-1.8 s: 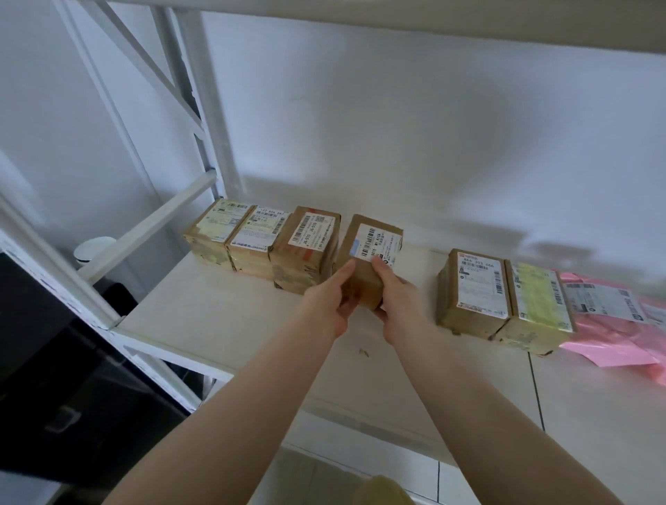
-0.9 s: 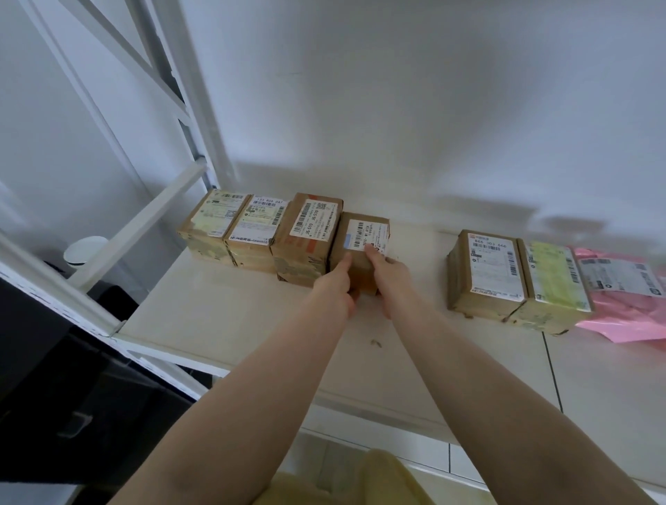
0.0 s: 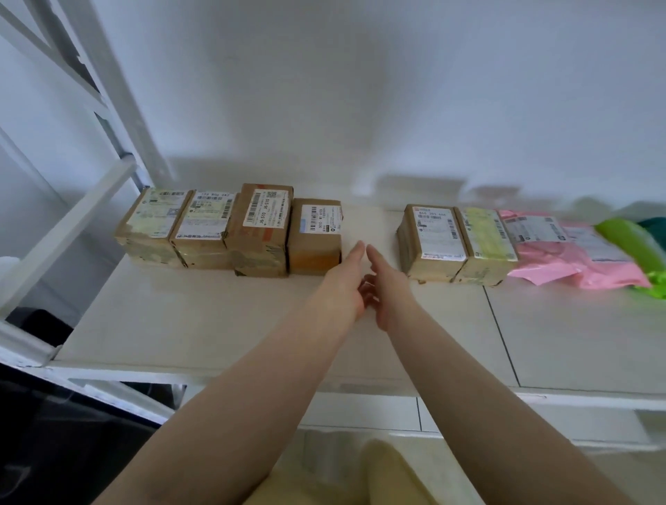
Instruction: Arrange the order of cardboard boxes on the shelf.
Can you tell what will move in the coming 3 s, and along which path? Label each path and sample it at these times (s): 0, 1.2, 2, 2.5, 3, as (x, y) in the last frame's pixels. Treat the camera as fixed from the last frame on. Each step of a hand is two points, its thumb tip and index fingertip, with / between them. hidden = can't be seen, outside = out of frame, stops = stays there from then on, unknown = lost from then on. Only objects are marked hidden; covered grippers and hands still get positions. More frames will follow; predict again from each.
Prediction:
cardboard box with large white label: (432, 243) (426, 236) (416, 224) stops
left hand: (370, 243)/(372, 270) (422, 241)/(423, 247) (417, 247)/(390, 230) (417, 249)/(394, 226) (414, 249)/(392, 224)
right hand: (366, 249)/(363, 269) (436, 244)/(424, 257) (441, 252)/(426, 246) (444, 252)/(425, 243) (442, 250)/(423, 240)

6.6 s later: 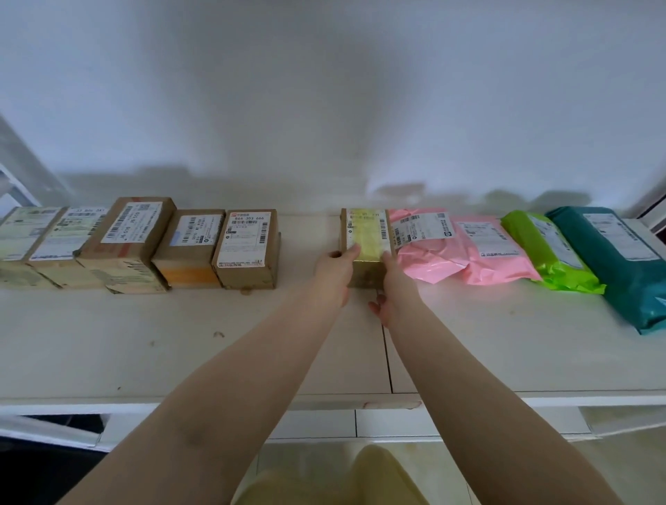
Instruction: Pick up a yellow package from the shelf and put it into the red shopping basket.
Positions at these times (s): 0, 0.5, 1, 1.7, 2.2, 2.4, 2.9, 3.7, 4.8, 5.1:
cardboard box with yellow tape: (366, 244) (348, 236) (339, 236) (319, 246) (324, 251) (345, 272) (538, 471) outside outside outside
right hand: (381, 250)/(379, 263) (362, 252)/(365, 261) (341, 250)/(343, 253) (323, 265)/(325, 255) (328, 273)/(331, 252) (341, 300)/(363, 263) outside/(567, 491) outside outside outside

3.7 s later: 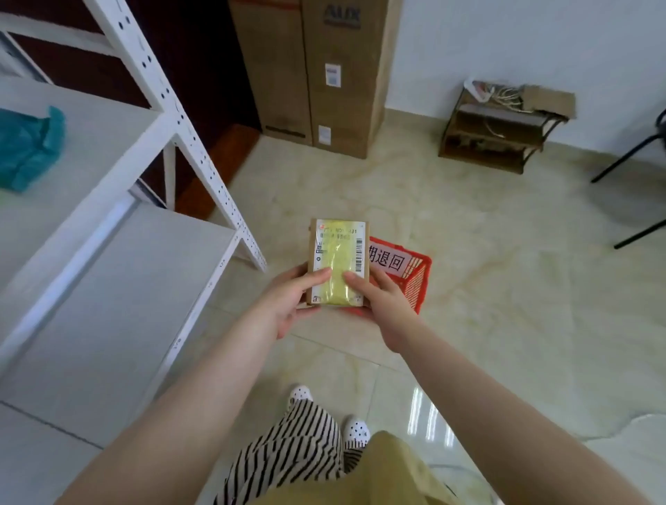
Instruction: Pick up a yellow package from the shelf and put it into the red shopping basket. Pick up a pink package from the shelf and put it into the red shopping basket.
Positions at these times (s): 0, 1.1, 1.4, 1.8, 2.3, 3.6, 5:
cardboard box with yellow tape: (338, 262) (376, 263) (368, 271) (367, 274) (366, 274) hidden hidden
left hand: (332, 273)/(331, 266) (374, 266)/(368, 273) (367, 272)/(363, 284) (364, 278)/(360, 286) (363, 275)/(358, 286) (277, 225)/(279, 225) outside
right hand: (343, 278)/(351, 262) (375, 268)/(379, 271) (368, 275)/(371, 276) (366, 277)/(370, 277) (366, 277)/(368, 276) (298, 206)/(296, 209) outside

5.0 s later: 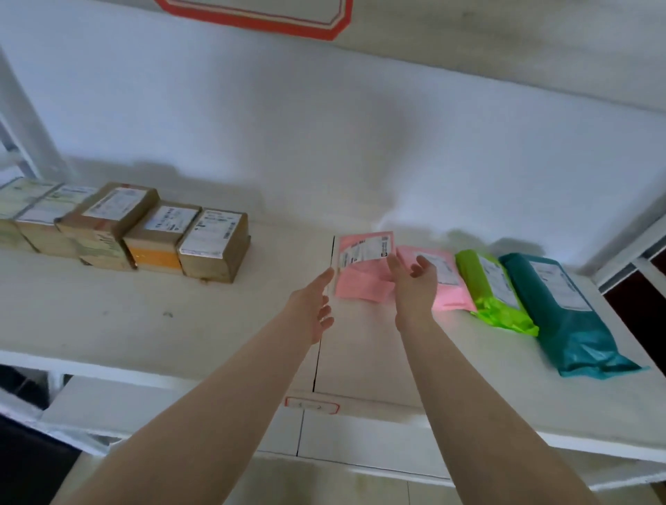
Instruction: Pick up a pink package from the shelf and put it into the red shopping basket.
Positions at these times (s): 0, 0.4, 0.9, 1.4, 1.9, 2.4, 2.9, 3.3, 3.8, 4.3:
crumpled pink mailer package: (365, 266) (368, 262) (334, 250) (295, 256) (298, 259) (301, 256) (298, 255) (290, 242) (273, 252) (269, 253)
left hand: (337, 270)/(331, 291) (349, 266)/(351, 285) (314, 244)/(284, 235) (267, 252)/(250, 215) (266, 250)/(254, 213) (270, 242)/(257, 219) (266, 246)/(261, 238) (285, 262)/(279, 259) (258, 272)/(257, 283) (255, 271)/(259, 288)
right hand: (390, 256)/(416, 258) (377, 262)/(381, 269) (322, 267)/(334, 263) (331, 257)/(334, 248) (324, 267)/(326, 257) (328, 260)/(328, 249) (326, 255)/(337, 241) (301, 257)/(304, 257) (279, 258)/(284, 260) (274, 254)/(286, 261)

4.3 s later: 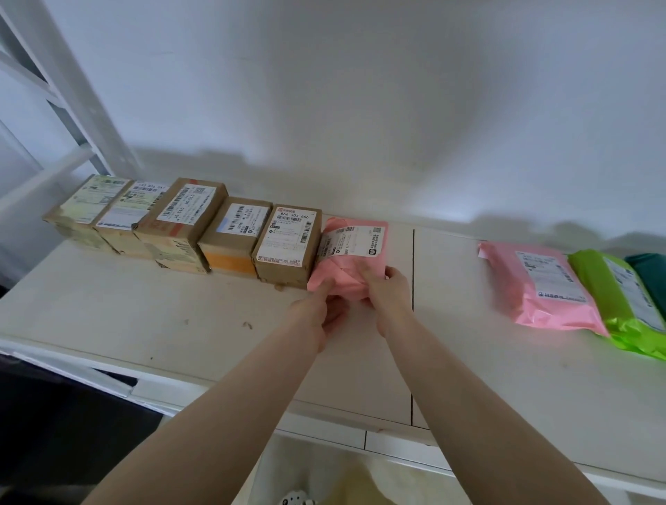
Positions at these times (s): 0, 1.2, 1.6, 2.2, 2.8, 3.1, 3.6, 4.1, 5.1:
flat pink mailer package: (544, 286) (542, 284) (540, 284) (544, 287) (571, 290) (578, 290) (567, 288) (552, 286) outside
left hand: (336, 279)/(339, 296) (547, 280)/(521, 297) (529, 296)/(522, 302) (532, 306)/(499, 293) (559, 316)/(529, 307) (563, 313)/(534, 306) (553, 310)/(525, 304) (524, 304)/(514, 302) (632, 411)/(627, 402)
right hand: (357, 260)/(367, 266) (565, 302)/(541, 310) (585, 295)/(564, 310) (573, 314)/(559, 301) (615, 329)/(601, 304) (635, 329)/(607, 299) (615, 325)/(592, 300) (599, 324)/(575, 299) outside

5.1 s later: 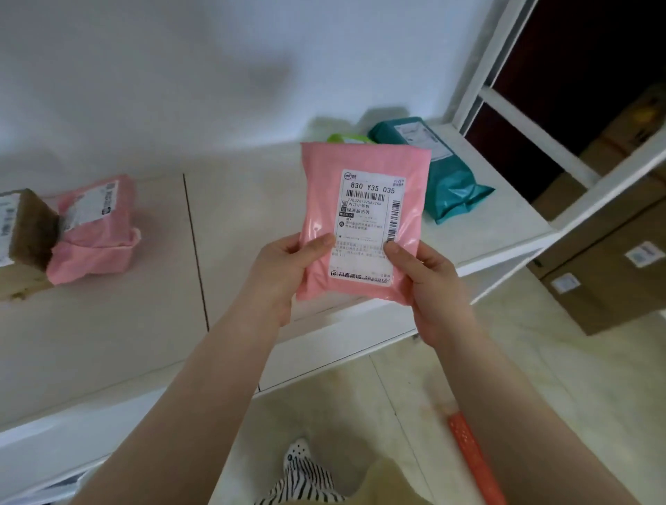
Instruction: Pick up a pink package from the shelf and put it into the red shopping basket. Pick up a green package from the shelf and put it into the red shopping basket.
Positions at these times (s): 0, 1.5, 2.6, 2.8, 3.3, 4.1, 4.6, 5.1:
flat pink mailer package: (362, 223) outside (530, 492) (530, 492) (545, 493) hidden hidden hidden
left hand: (332, 242)/(333, 238) outside/(653, 503) (518, 487)/(505, 484) (519, 486)/(504, 481) (540, 483)/(521, 488) (602, 398)/(602, 401) (446, 267)/(447, 269) (327, 214)/(326, 217)
right hand: (386, 251)/(379, 238) outside (528, 504)/outside (528, 504)/outside outside (641, 419)/(625, 416) (479, 269)/(466, 271) (371, 197)/(363, 207)

